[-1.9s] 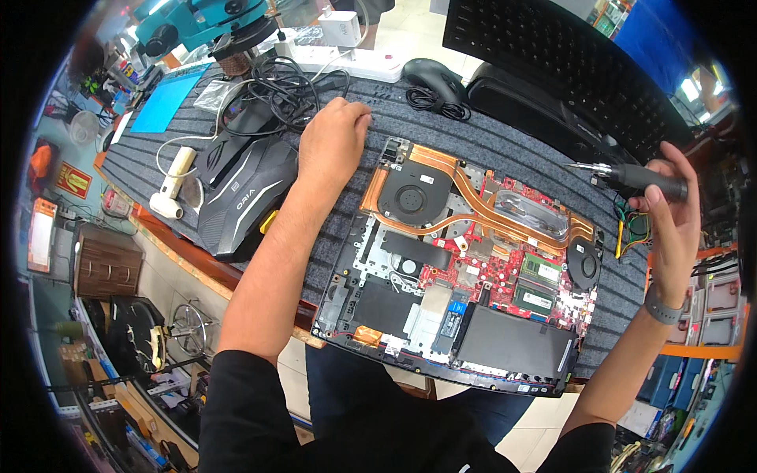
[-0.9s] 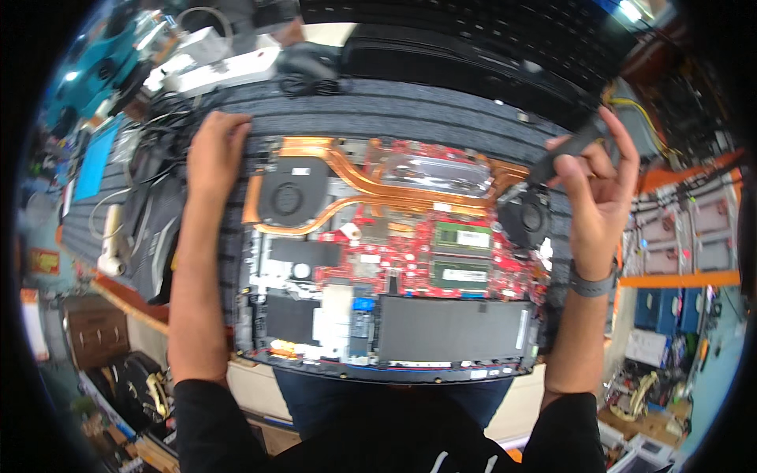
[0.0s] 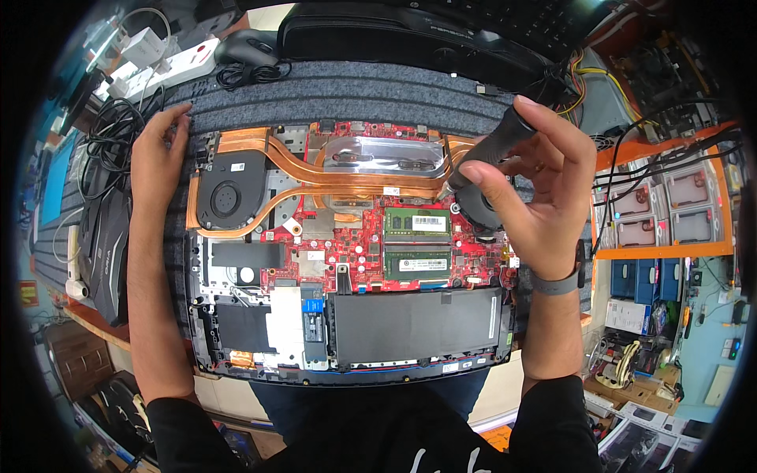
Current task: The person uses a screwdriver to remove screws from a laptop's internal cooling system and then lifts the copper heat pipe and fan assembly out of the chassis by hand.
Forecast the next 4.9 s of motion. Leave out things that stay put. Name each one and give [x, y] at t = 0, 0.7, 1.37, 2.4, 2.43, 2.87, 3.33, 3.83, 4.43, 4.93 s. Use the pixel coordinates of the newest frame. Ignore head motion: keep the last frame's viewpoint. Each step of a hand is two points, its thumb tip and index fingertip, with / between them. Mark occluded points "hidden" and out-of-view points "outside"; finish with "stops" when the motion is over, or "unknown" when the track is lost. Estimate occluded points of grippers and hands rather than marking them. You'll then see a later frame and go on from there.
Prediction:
black-handled screwdriver: [486, 151] [483, 167] [477, 170] [484, 168] [484, 170] [475, 175] [476, 167] [462, 149] [428, 138] [443, 163]
left hand: [183, 120]/[185, 106] [186, 111]/[188, 92] [196, 102]/[198, 80] [198, 105]/[199, 82] [198, 105]/[199, 83] [199, 105]/[200, 82] [217, 119]/[224, 98] [245, 147]/[254, 128] [264, 154]/[269, 142] [246, 131]/[246, 122]
right hand: [464, 171]/[516, 98] [485, 140]/[517, 126] [495, 155]/[482, 134] [489, 172]/[487, 147] [495, 171]/[494, 149] [494, 172]/[491, 144] [502, 174]/[496, 147] [476, 132]/[477, 114] [417, 114]/[440, 99] [436, 140]/[470, 137]

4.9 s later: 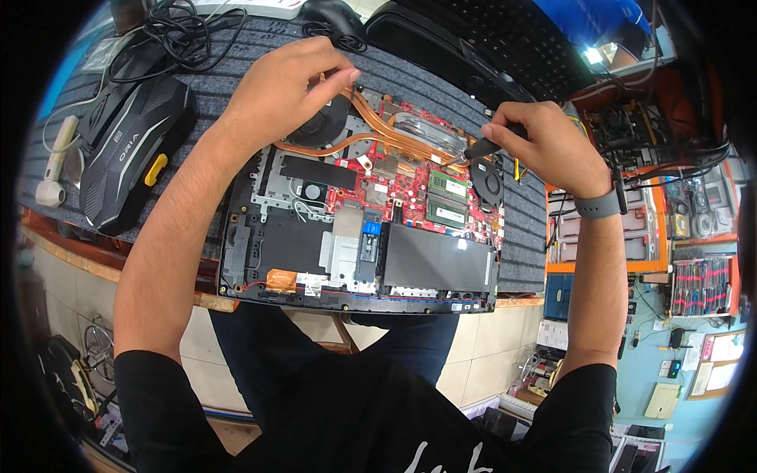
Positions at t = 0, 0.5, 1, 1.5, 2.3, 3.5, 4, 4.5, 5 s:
left hand: [349, 76]/[340, 71] [316, 41]/[310, 34] [260, 42]/[255, 41] [255, 44]/[255, 44] [254, 37]/[264, 25] [261, 32]/[266, 17] stops
right hand: [488, 131]/[501, 136] [487, 133]/[497, 136] [478, 145]/[497, 138] [482, 138]/[484, 124] [497, 126]/[506, 126] [479, 151]/[480, 136] [479, 142]/[483, 128] stops

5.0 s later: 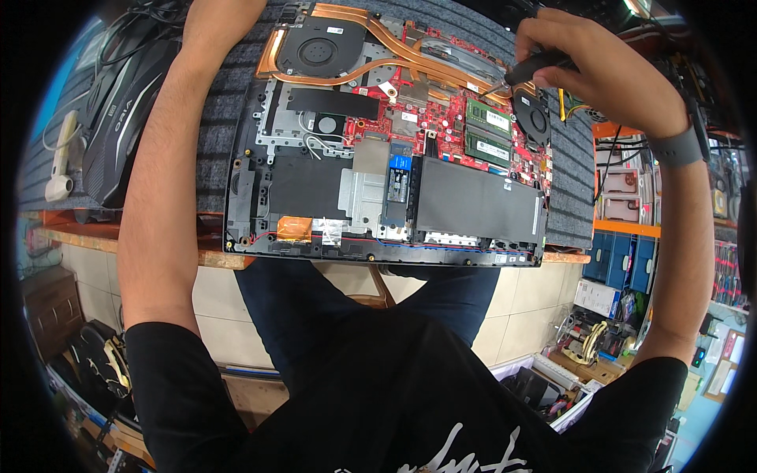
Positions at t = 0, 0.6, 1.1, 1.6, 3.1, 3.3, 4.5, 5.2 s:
black-handled screwdriver: [525, 70] [528, 77] [527, 66] [528, 66] [517, 18] [580, 63] outside outside
left hand: outside outside outside outside [383, 42]/[381, 34] outside outside outside
right hand: [520, 65]/[526, 50] [544, 69]/[544, 55] [533, 56]/[525, 46] [531, 59]/[532, 43] [540, 36]/[534, 6] [595, 63]/[599, 43] [502, 6]/outside [477, 16]/outside

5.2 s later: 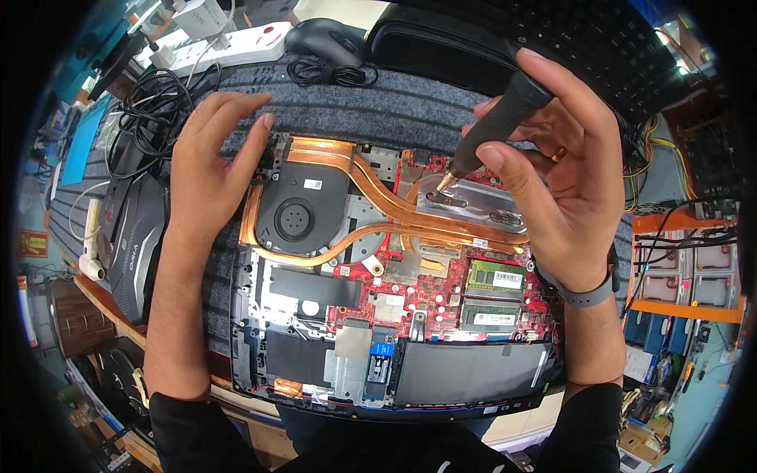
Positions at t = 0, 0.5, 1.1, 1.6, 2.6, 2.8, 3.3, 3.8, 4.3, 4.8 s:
black-handled screwdriver: [492, 128] [488, 129] [493, 138] [483, 140] [464, 161] [478, 153] [476, 155] [472, 154] [470, 155] [479, 145]
left hand: [264, 121]/[265, 97] [264, 121]/[265, 98] [266, 122]/[267, 103] [266, 120]/[267, 103] [278, 114]/[276, 103] stops
right hand: [483, 155]/[520, 56] [477, 158]/[514, 56] [464, 172]/[516, 81] [468, 160]/[488, 76] [449, 130]/[489, 126] [511, 149]/[497, 125] [484, 140]/[492, 127] [480, 141]/[489, 117] [456, 147]/[473, 125] [496, 152]/[479, 124]

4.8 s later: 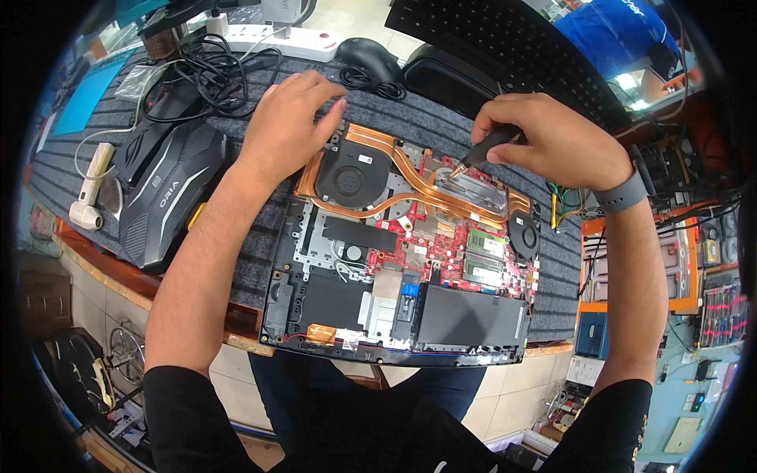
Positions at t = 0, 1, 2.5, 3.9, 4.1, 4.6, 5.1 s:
black-handled screwdriver: [484, 148] [552, 144] [533, 186] stops
left hand: [336, 104]/[337, 92] [299, 81]/[297, 72] [367, 218]/[381, 131] [385, 203]/[407, 169] [385, 204]/[407, 174] [385, 202]/[404, 168] [386, 200]/[404, 168]
right hand: [494, 153]/[485, 135] [560, 156]/[559, 142] [533, 194]/[535, 184] stops

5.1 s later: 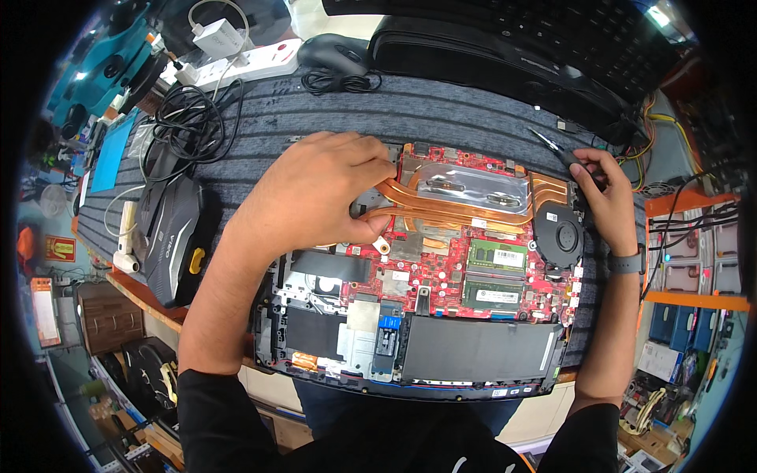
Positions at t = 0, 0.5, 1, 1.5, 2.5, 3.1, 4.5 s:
black-handled screwdriver: [569, 158] [569, 160] [569, 159] [569, 159] [513, 176] [513, 176] hidden
copper heat pipe assembly: [414, 208] [416, 210] [419, 209] [419, 208] [399, 199] [406, 197] [404, 205]
left hand: [372, 213]/[385, 173] [365, 219]/[379, 170] [365, 218]/[379, 169] [368, 217]/[381, 171] [289, 172]/[285, 174] [295, 184]/[289, 176] [280, 123]/[286, 117]
right hand: [575, 169]/[577, 155] [572, 169]/[575, 155] [571, 170]/[575, 156] [572, 171]/[576, 157] [394, 217]/[359, 150] [402, 213]/[353, 142] [327, 137]/[335, 128]

